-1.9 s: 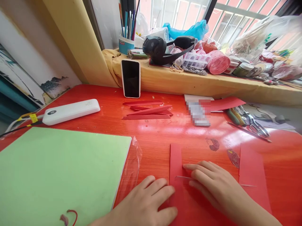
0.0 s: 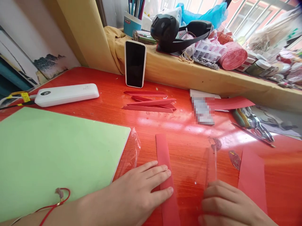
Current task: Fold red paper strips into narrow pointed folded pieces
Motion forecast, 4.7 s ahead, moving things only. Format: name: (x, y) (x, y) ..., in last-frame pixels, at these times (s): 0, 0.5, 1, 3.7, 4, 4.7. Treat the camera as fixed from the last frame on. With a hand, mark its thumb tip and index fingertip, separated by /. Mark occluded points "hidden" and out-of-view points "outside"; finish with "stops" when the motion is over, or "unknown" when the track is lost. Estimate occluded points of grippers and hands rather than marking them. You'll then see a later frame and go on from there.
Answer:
creased red paper strip: (166, 179) (167, 180) (168, 180) (170, 171) (178, 177) (177, 169)
clear plastic ruler: (209, 186) (208, 183) (209, 177) (206, 141) stops
left hand: (157, 201)/(175, 193) (157, 205)/(176, 199) (158, 207)/(175, 199) unknown

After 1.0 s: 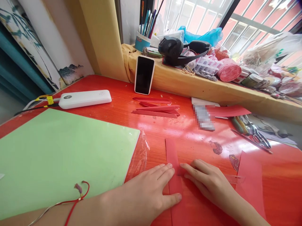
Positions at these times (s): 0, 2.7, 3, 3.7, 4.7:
creased red paper strip: (175, 179) (176, 171) (185, 174) (183, 168) (181, 175)
clear plastic ruler: (212, 178) (208, 144) stops
right hand: (191, 172)/(181, 168) (193, 172)/(187, 170) (203, 172)/(193, 172) (212, 170)/(198, 168) (193, 194)/(185, 188)

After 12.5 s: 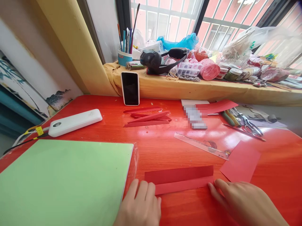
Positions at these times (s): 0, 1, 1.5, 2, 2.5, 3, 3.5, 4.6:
creased red paper strip: (179, 180) (179, 174) (176, 175) (175, 175) (176, 174) stops
left hand: (156, 195)/(155, 198) (159, 196)/(163, 183) unknown
right hand: (221, 182)/(223, 198) (210, 178)/(213, 187) (209, 172)/(216, 185) (209, 174)/(213, 184) (211, 177)/(205, 184) (214, 185)/(202, 182) (224, 194)/(204, 186) (220, 202)/(199, 188)

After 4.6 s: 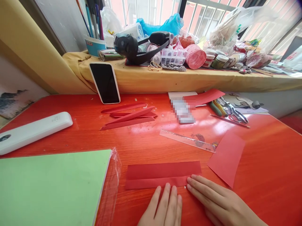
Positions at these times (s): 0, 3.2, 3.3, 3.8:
creased red paper strip: (164, 175) (168, 183) (166, 183) (163, 189)
right hand: (206, 201)/(186, 189) (192, 182)/(183, 171) (184, 180)/(175, 164) (186, 176)/(176, 180)

